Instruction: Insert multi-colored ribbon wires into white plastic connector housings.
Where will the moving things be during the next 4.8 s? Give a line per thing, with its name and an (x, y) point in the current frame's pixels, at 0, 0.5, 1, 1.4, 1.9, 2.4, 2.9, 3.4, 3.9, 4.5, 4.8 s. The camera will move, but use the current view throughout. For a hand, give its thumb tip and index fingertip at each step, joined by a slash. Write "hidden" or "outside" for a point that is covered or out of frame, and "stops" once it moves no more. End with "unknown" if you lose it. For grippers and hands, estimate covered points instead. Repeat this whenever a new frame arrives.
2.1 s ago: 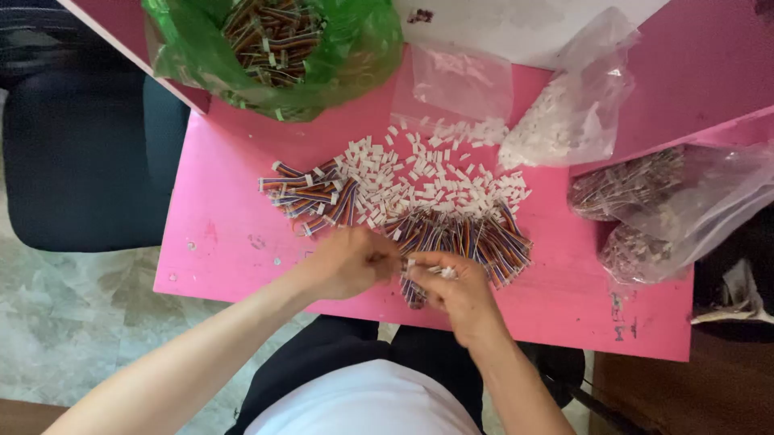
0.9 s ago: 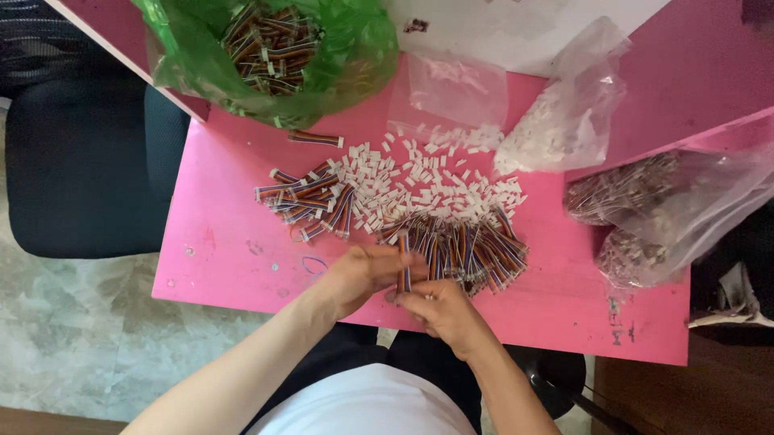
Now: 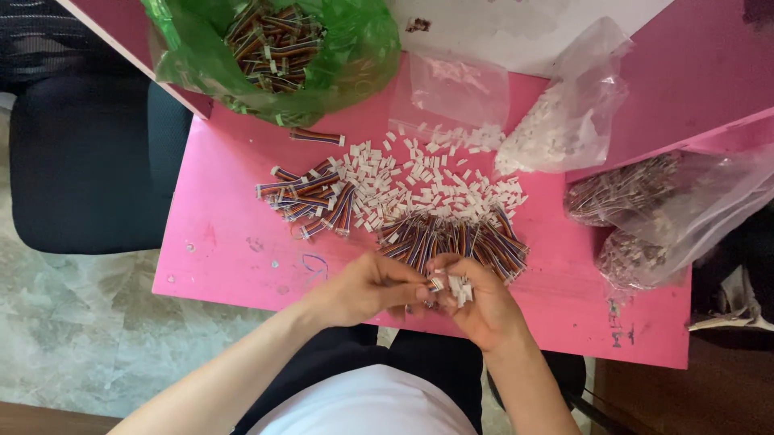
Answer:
multi-colored ribbon wire: (405, 288) (406, 280) (383, 281) (387, 282) (390, 281) (388, 285) (396, 280) (400, 265) stops
handful of white connector housings: (458, 289) (458, 288) (469, 296) (471, 298) (472, 300) (469, 294) (467, 281) (460, 275) (465, 273) (457, 271) (456, 274)
left hand: (421, 291)/(427, 303) (421, 281)/(428, 292) (412, 276)/(417, 287) (414, 280)/(416, 290) (414, 283)/(412, 291) (411, 285)/(415, 294) (416, 287)/(418, 296) (407, 273)/(400, 280) (415, 268)/(416, 280) (410, 272)/(404, 274) (407, 273)/(392, 282)
right hand: (453, 264)/(439, 263) (439, 272)/(419, 258) (448, 276)/(435, 262) (449, 277)/(435, 263) (447, 278)/(434, 267) (444, 283)/(432, 272) (438, 283)/(430, 272) (428, 277)/(424, 264) (440, 272)/(432, 259) (429, 270)/(426, 258) (425, 272)/(422, 260)

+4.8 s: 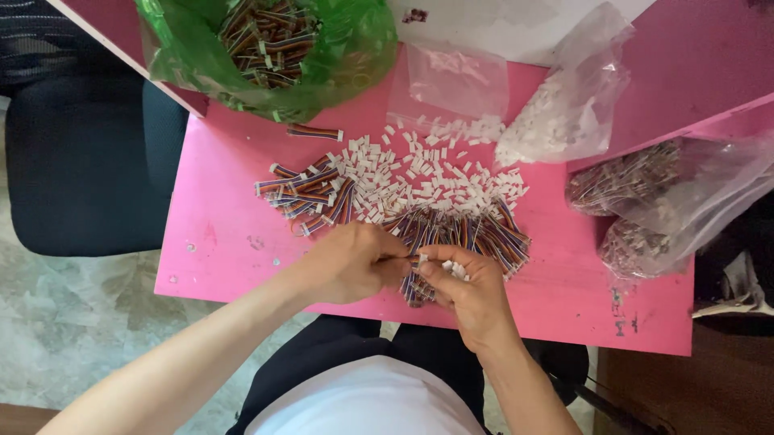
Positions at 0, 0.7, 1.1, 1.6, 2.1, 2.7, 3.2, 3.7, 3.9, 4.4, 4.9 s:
multi-colored ribbon wire: (397, 259) (373, 241) hidden hidden hidden hidden hidden hidden hidden hidden hidden
multi-colored ribbon wire: hidden hidden hidden (450, 250) (451, 233) (429, 253) (429, 298) (426, 270) (423, 274) (409, 293) (394, 290)
handful of white connector housings: (455, 269) (448, 282) (465, 277) (482, 271) hidden hidden hidden (480, 284) (473, 284) (472, 291) (475, 303)
white connector housing: (422, 259) (396, 238) hidden hidden hidden hidden hidden hidden hidden hidden hidden
white connector housing: hidden hidden hidden hidden hidden hidden hidden hidden hidden (431, 271) (439, 285)
left hand: (405, 269)/(390, 279) (376, 252)/(385, 245) (399, 260)/(397, 250) (435, 268)/(428, 270) (445, 255)/(453, 255) (427, 229)/(444, 231) (449, 274)/(460, 283) (438, 261)/(448, 267) (433, 266)/(446, 274) (425, 296)/(431, 307) (417, 290)/(419, 303)
right hand: (424, 268)/(421, 257) (435, 256)/(429, 249) (476, 266)/(486, 269) (465, 264)/(464, 269) (461, 261)/(465, 281) (432, 290)/(426, 291) (460, 254)/(448, 253) (493, 251)/(441, 236) (467, 257)/(436, 239) (447, 279)/(438, 269) (453, 284)/(437, 278)

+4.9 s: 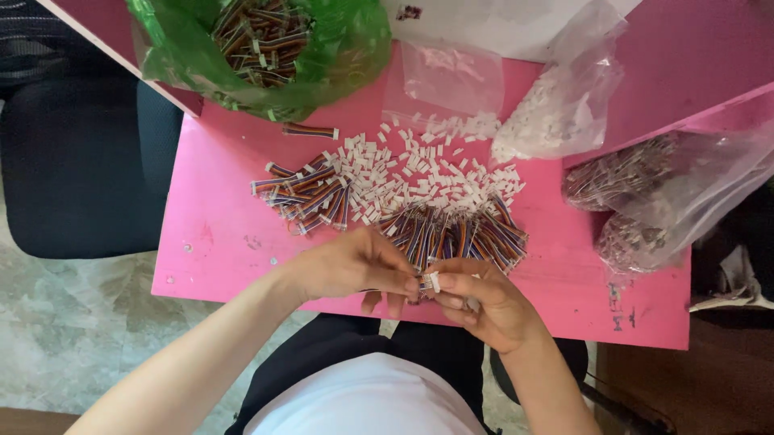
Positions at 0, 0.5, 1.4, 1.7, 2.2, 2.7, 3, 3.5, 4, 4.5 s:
multi-colored ribbon wire: (389, 288) (381, 288) (386, 283) (394, 276) (395, 262) (392, 258) (392, 268) (383, 255) (352, 236) (321, 217)
handful of white connector housings: (470, 300) (470, 295) (464, 276) (466, 274) (464, 271) (458, 274) (456, 282) (459, 270) hidden hidden
white connector housing: (434, 282) (431, 281) (423, 278) (424, 276) (421, 263) (418, 264) (417, 275) (408, 256) hidden hidden
left hand: (412, 288)/(415, 300) (411, 286)/(414, 299) (409, 280)/(409, 289) (410, 280)/(406, 289) (397, 274)/(400, 277) (400, 272)/(398, 273) (399, 277)/(393, 284) (389, 256)/(388, 257) (380, 231)/(379, 200) (452, 273)/(457, 279)
right hand: (448, 280)/(433, 275) (446, 279)/(435, 271) (433, 279)/(427, 270) (434, 277)/(427, 271) (429, 268)/(425, 260) (420, 273)/(418, 263) (421, 280)/(417, 269) (426, 265)/(422, 260) (456, 273)/(474, 266) (449, 277)/(448, 291)

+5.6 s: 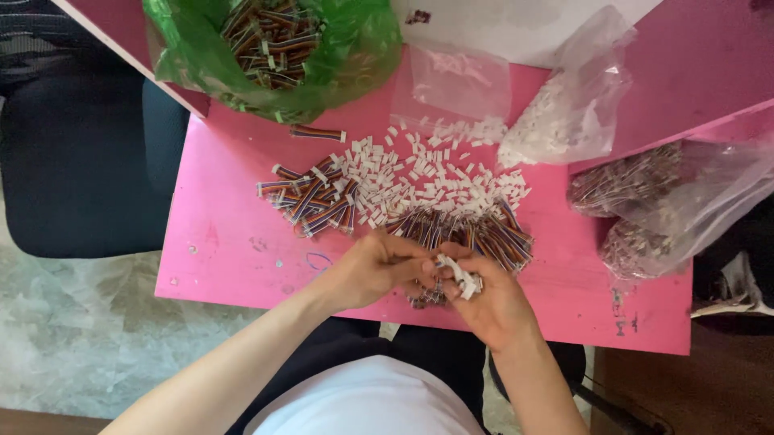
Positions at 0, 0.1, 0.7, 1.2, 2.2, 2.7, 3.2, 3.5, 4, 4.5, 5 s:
multi-colored ribbon wire: (417, 268) (418, 274) (410, 271) (396, 285) (395, 285) (401, 281) (402, 273) (404, 268) (402, 260) (397, 261) (404, 252)
handful of white connector housings: (463, 280) (461, 285) (454, 298) (466, 301) (471, 303) (474, 302) (468, 281) (463, 280) (461, 275) (455, 274) (458, 268)
white connector housing: hidden hidden hidden (438, 277) (439, 285) (436, 282) (433, 279) (432, 270) (431, 265) (423, 264) (428, 255)
left hand: (425, 267)/(436, 272) (429, 279)/(439, 287) (425, 273)/(436, 280) (419, 281)/(420, 292) (420, 284)/(421, 296) (419, 285)/(419, 295) (415, 277)/(407, 292) (414, 279)/(411, 284) (412, 269)/(404, 281) (406, 273)/(399, 274) (410, 258)/(403, 254)
right hand: (465, 260)/(447, 251) (457, 263)/(441, 251) (445, 281)/(429, 273) (453, 280)/(436, 269) (455, 285)/(440, 276) (450, 286)/(440, 274) (438, 286)/(432, 275) (433, 278)/(431, 267) (436, 274)/(429, 263) (427, 274)/(422, 262) (432, 266)/(427, 255)

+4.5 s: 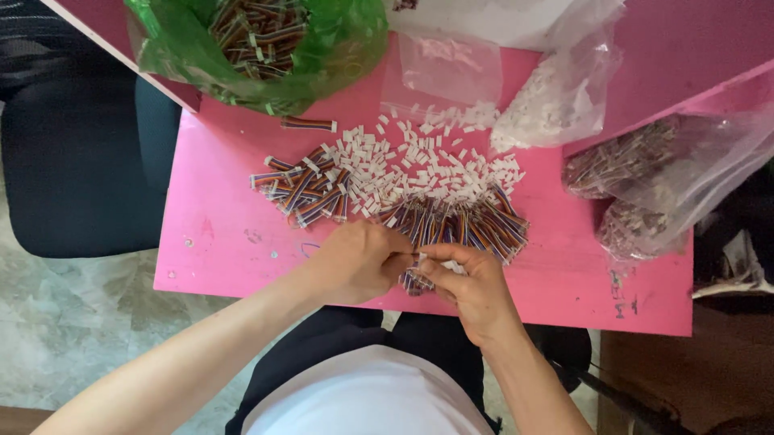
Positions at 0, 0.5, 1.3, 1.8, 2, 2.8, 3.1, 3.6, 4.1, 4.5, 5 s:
multi-colored ribbon wire: hidden hidden (445, 233) (446, 240) (445, 230) (425, 282) (425, 290) (421, 255) (411, 272) (407, 279) (404, 279)
handful of white connector housings: (453, 267) (456, 261) (467, 278) (475, 289) hidden hidden hidden (471, 281) (455, 288) (466, 296) (469, 290)
left hand: (403, 266)/(396, 268) (407, 252)/(400, 248) (408, 250)/(406, 248) (444, 241)/(447, 250) (452, 254)/(459, 251) (451, 259)/(459, 267) (452, 266)/(457, 273) (425, 245)/(433, 254) (427, 273)/(437, 279) (424, 288)/(429, 294) (425, 281)/(426, 289)
right hand: (425, 268)/(419, 256) (429, 260)/(424, 249) (436, 250)/(447, 248) (472, 257)/(467, 276) (446, 267)/(444, 281) (462, 236)/(450, 236) (460, 242)/(452, 243) (467, 260)/(457, 252) (452, 262)/(426, 249) (453, 277)/(440, 266) (456, 283)/(447, 269)

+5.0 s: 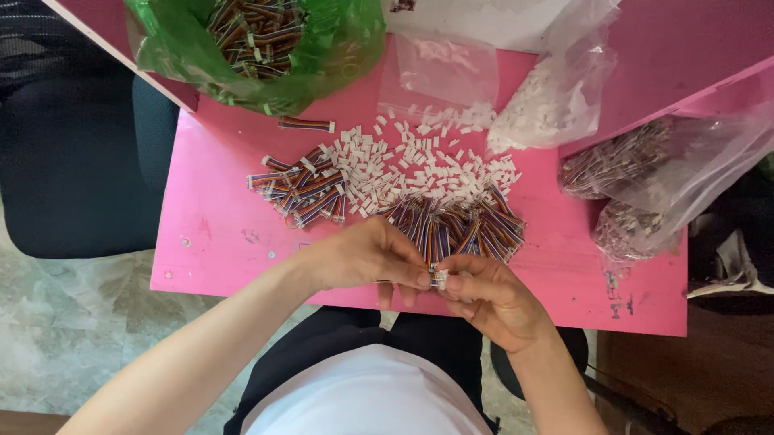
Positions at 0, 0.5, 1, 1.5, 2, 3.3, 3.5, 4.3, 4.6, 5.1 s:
multi-colored ribbon wire: (402, 279) (400, 276) (404, 275) (405, 269) (405, 258) hidden hidden hidden hidden hidden
multi-colored ribbon wire: hidden hidden hidden hidden hidden hidden (473, 243) (452, 242) (439, 240) (435, 238)
handful of white connector housings: (466, 289) (469, 283) (472, 276) (473, 274) (468, 273) hidden hidden hidden hidden hidden
white connector housing: (441, 279) (438, 274) (437, 276) (436, 270) (432, 264) hidden hidden hidden hidden hidden
left hand: (423, 280)/(424, 289) (423, 279)/(415, 291) (422, 282)/(414, 290) (422, 274)/(415, 286) (412, 269)/(407, 281) (377, 225)/(377, 198) (407, 249)/(407, 242) (443, 255)/(437, 263) (446, 258)/(460, 254) (438, 237)/(450, 240)
right hand: (454, 283)/(445, 269) (452, 277)/(443, 266) (451, 279)/(440, 269) (444, 275)/(440, 265) (438, 274)/(434, 262) (456, 264)/(471, 268) (473, 264)/(475, 264) (461, 263)/(462, 283) (448, 271)/(445, 278) (441, 274)/(438, 280)

